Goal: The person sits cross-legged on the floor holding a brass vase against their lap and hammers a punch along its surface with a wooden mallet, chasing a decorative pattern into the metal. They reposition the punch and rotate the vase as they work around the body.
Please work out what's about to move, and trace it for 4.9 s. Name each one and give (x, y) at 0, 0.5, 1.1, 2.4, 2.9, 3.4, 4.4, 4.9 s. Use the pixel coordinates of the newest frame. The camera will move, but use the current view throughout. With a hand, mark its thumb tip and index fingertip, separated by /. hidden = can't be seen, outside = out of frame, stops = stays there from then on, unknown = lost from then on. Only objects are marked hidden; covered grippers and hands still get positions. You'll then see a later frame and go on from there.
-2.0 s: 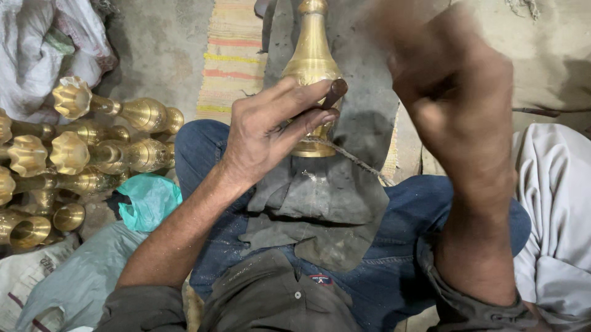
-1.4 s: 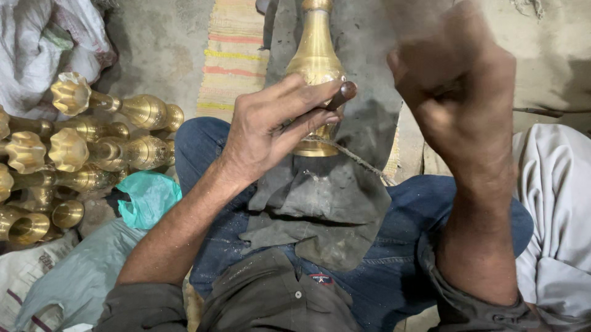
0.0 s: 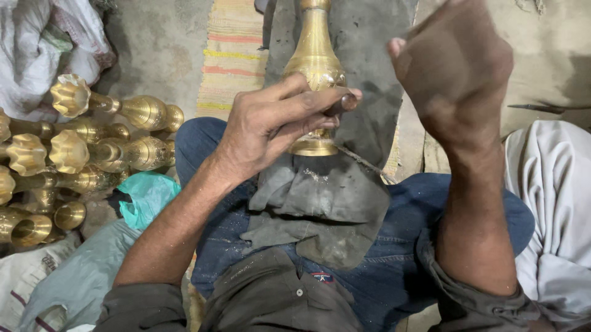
brass vase with engraved body: (314, 72) (326, 89) (313, 85) (290, 57) stops
dark metal punch: (342, 105) (284, 61) (272, 45) (327, 90) (325, 92) (322, 97) (324, 87) (318, 95)
wooden block mallet: (448, 55) (355, 49) (363, 38) (400, 43) (381, 44) (372, 62) (411, 27) (366, 59)
left hand: (324, 128)/(331, 100) (304, 66)/(300, 33) (295, 69)/(290, 48) (322, 119)/(323, 86) (320, 118)/(323, 80) (321, 115)/(323, 82) stops
right hand: (399, 50)/(422, 46) (351, 96)/(370, 46) (339, 83)/(369, 49) (409, 67)/(424, 52) (386, 61)/(405, 35) (413, 67)/(418, 56) (413, 57)/(414, 43) (423, 65)/(421, 50)

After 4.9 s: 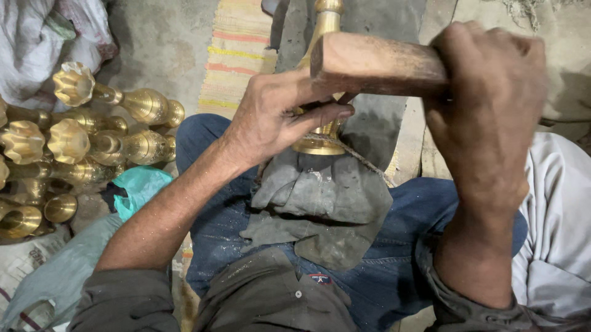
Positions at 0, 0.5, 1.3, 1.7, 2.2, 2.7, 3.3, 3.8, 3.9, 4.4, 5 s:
brass vase with engraved body: (321, 100) (321, 100) (321, 100) (321, 100) (321, 100) (306, 62) (307, 64) (333, 80) (345, 85) (387, 90) (387, 90)
dark metal punch: (346, 98) (352, 91) (352, 91) (350, 92) (348, 92) (261, 59) (262, 72) (301, 83) (313, 80) (372, 94) (379, 101)
wooden block mallet: (392, 66) (403, 54) (475, 40) (406, 60) (482, 30) (346, 27) (350, 42) (368, 48) (372, 48) (426, 42) (414, 87)
left hand: (343, 116)/(351, 83) (340, 116)/(350, 83) (337, 115)/(350, 78) (337, 116)/(345, 84) (331, 116)/(345, 83) (262, 70)/(263, 58) (267, 81)/(267, 64) (312, 104)/(311, 80) (330, 101)/(325, 75) (371, 124)/(378, 90) (373, 134)/(379, 104)
right hand: (446, 76)/(448, 62) (422, 63)/(452, 44) (434, 64)/(446, 51) (414, 43)/(429, 42) (402, 51)/(426, 42) (321, 88)/(375, 9) (328, 105)/(354, 27) (340, 108)/(364, 41) (342, 106)/(369, 40) (432, 77)/(456, 31) (449, 86)/(464, 72)

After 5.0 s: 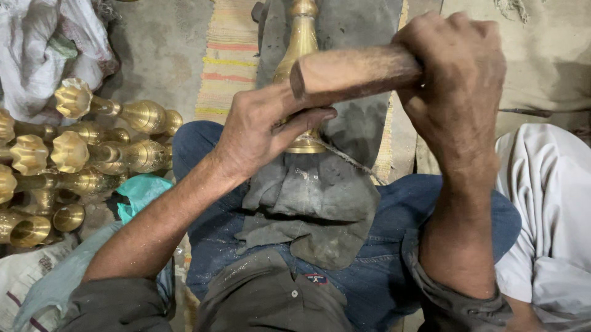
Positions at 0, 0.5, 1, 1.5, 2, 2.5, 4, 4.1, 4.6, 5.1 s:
dark metal punch: (328, 87) (336, 93) (338, 91) (338, 93) (336, 93) (337, 89) (328, 90) (330, 86) stops
wooden block mallet: (365, 71) (401, 53) (389, 53) (405, 57) (428, 40) (434, 33) (368, 56) (389, 49) (441, 29) (427, 35)
left hand: (327, 124)/(328, 90) (330, 120)/(331, 90) (332, 117)/(330, 88) (331, 119)/(333, 92) (330, 119)/(333, 85) (328, 114)/(330, 87) (323, 114)/(325, 82) stops
right hand: (402, 68)/(412, 51) (397, 54)/(414, 32) (386, 55)/(402, 42) (392, 53)/(407, 42) (400, 53)/(420, 36) (385, 47)/(399, 42) (383, 52)/(400, 52) (387, 45)/(403, 42) (395, 52)/(408, 35) (389, 44)/(404, 43)

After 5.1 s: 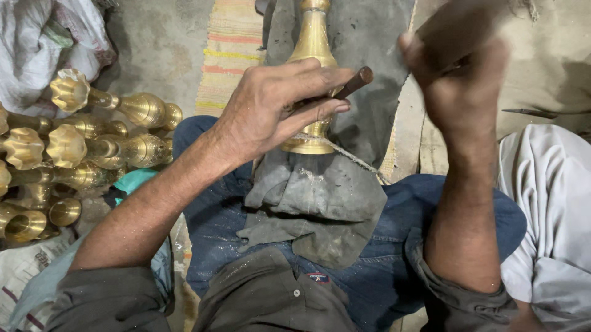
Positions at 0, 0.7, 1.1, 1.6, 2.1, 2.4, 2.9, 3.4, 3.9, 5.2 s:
dark metal punch: (351, 86) (352, 88) (352, 89) (350, 89) (348, 90) (352, 90) (342, 92) (348, 90) (306, 74) (319, 102)
wooden block mallet: (457, 32) (393, 66) (489, 29) (402, 68) (414, 69) (496, 34) (409, 72) (419, 68) (389, 43) (371, 57)
left hand: (340, 114)/(347, 82) (340, 114)/(352, 76) (336, 112)/(350, 78) (342, 113)/(357, 74) (338, 113)/(354, 76) (337, 113)/(353, 79) (336, 115)/(357, 77) (333, 114)/(349, 81) (312, 101)/(321, 68) (314, 124)/(316, 90)
right hand: (413, 41)/(431, 41) (404, 38)/(427, 44) (410, 29)/(437, 27) (415, 34)/(438, 31) (403, 29)/(427, 31) (411, 30)/(431, 30) (416, 36)/(438, 35) (405, 34)/(432, 29) (404, 42)/(415, 32) (382, 55)/(391, 44)

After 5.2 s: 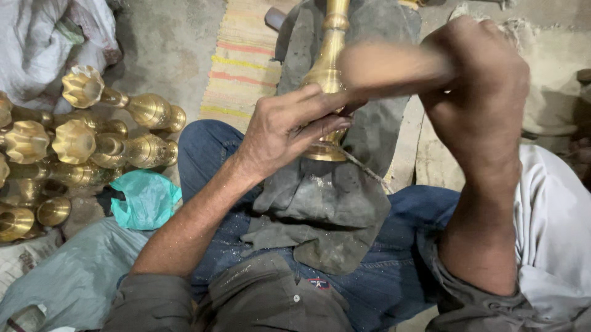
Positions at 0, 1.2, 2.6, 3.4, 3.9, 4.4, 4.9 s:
brass vase with engraved body: (326, 81) (330, 86) (347, 81) stops
dark metal punch: (349, 108) (274, 83) (358, 103) (363, 98) (365, 100) (354, 108) (352, 100)
wooden block mallet: (404, 68) (353, 57) (409, 74) (423, 53) (394, 59) (407, 72) (427, 51)
left hand: (341, 129)/(348, 97) (286, 89)/(283, 64) (356, 117)/(358, 85) (359, 120)/(360, 89) (355, 123)/(359, 92) (353, 125)/(351, 100) (349, 121)/(349, 90)
right hand: (414, 68)/(426, 57) (331, 112)/(377, 57) (436, 70)/(464, 70) (442, 79)/(454, 67) (426, 78)/(449, 49) (458, 74)/(461, 65) (443, 78)/(455, 62)

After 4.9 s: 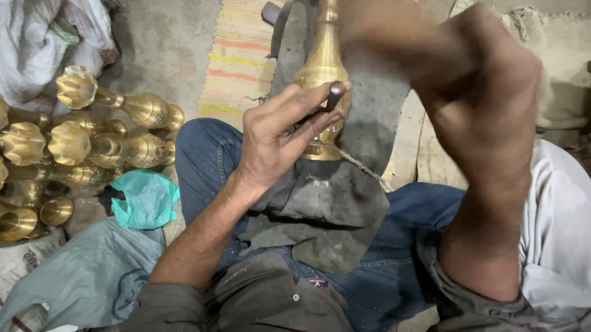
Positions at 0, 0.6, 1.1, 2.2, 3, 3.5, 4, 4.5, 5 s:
brass vase with engraved body: (322, 74) (322, 74) (322, 74) (312, 82) (345, 92) (344, 93) (340, 90) (367, 73) (367, 73)
dark metal punch: (333, 97) (333, 102) (334, 102) (273, 93) (300, 83) (315, 83) (291, 77) (347, 78) (347, 76)
wooden block mallet: (411, 41) (378, 70) (398, 44) (347, 48) (414, 41) (374, 69) (356, 45) (411, 16) (424, 18)
left hand: (331, 120)/(329, 86) (333, 122)/(331, 91) (331, 124)/(332, 95) (292, 114)/(285, 86) (318, 104)/(313, 88) (329, 92)/(325, 67) (299, 81)/(297, 61) (358, 95)/(348, 64) (354, 97)/(343, 62)
right hand: (430, 71)/(442, 53) (422, 70)/(436, 63) (425, 74)/(436, 62) (320, 107)/(339, 32) (437, 78)/(453, 42) (351, 97)/(365, 43) (344, 89)/(369, 54) (437, 27)/outside (476, 44)/(487, 28)

